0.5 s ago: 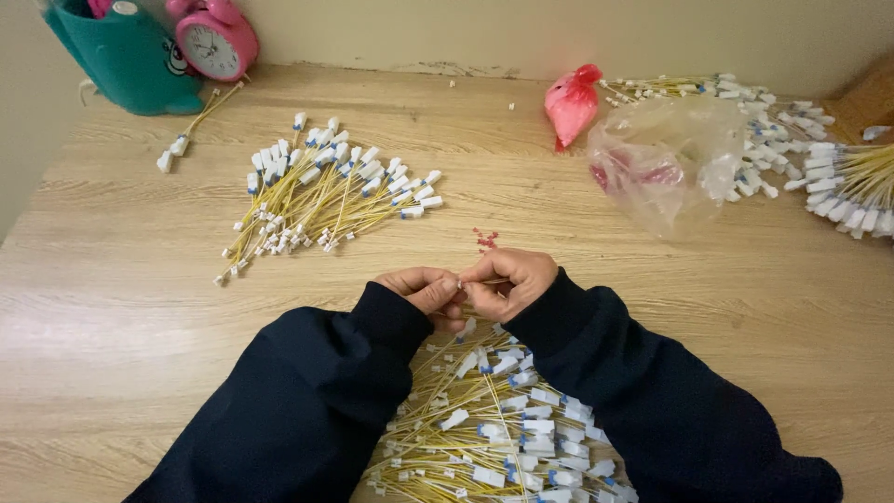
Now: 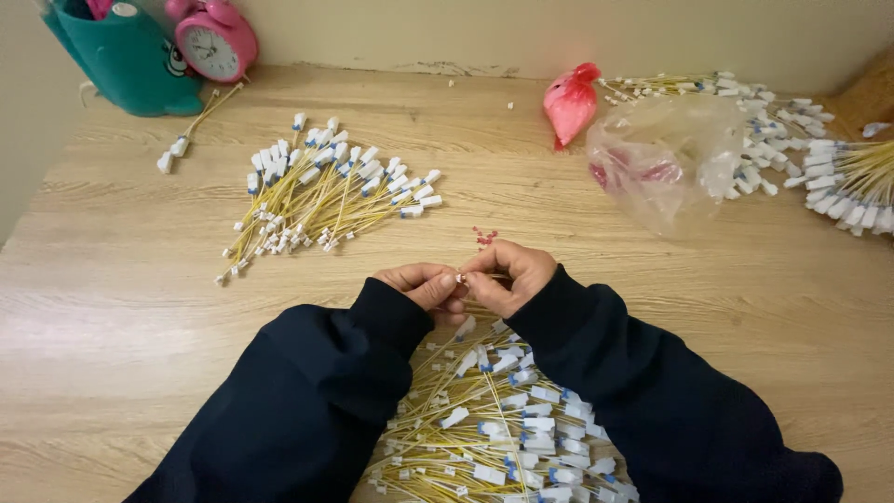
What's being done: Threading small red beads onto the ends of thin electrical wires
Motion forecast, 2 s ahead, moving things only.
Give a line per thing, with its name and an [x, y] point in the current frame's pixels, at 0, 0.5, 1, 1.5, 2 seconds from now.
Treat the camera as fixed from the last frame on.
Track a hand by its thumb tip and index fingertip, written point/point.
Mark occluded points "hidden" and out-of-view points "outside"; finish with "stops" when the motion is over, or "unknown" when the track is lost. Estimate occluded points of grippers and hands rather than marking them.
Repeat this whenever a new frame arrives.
yellow wire with white connectors: [479, 278] [482, 284] [344, 199] stops
left hand: [452, 279]/[457, 280] [458, 284]/[459, 285] [297, 198]/[310, 204] [424, 256]/[427, 241] [459, 308]/[459, 300]
right hand: [471, 276]/[467, 268] [468, 285]/[466, 278] [514, 228]/[507, 213] [472, 310]/[477, 303] [485, 275]/[485, 278]

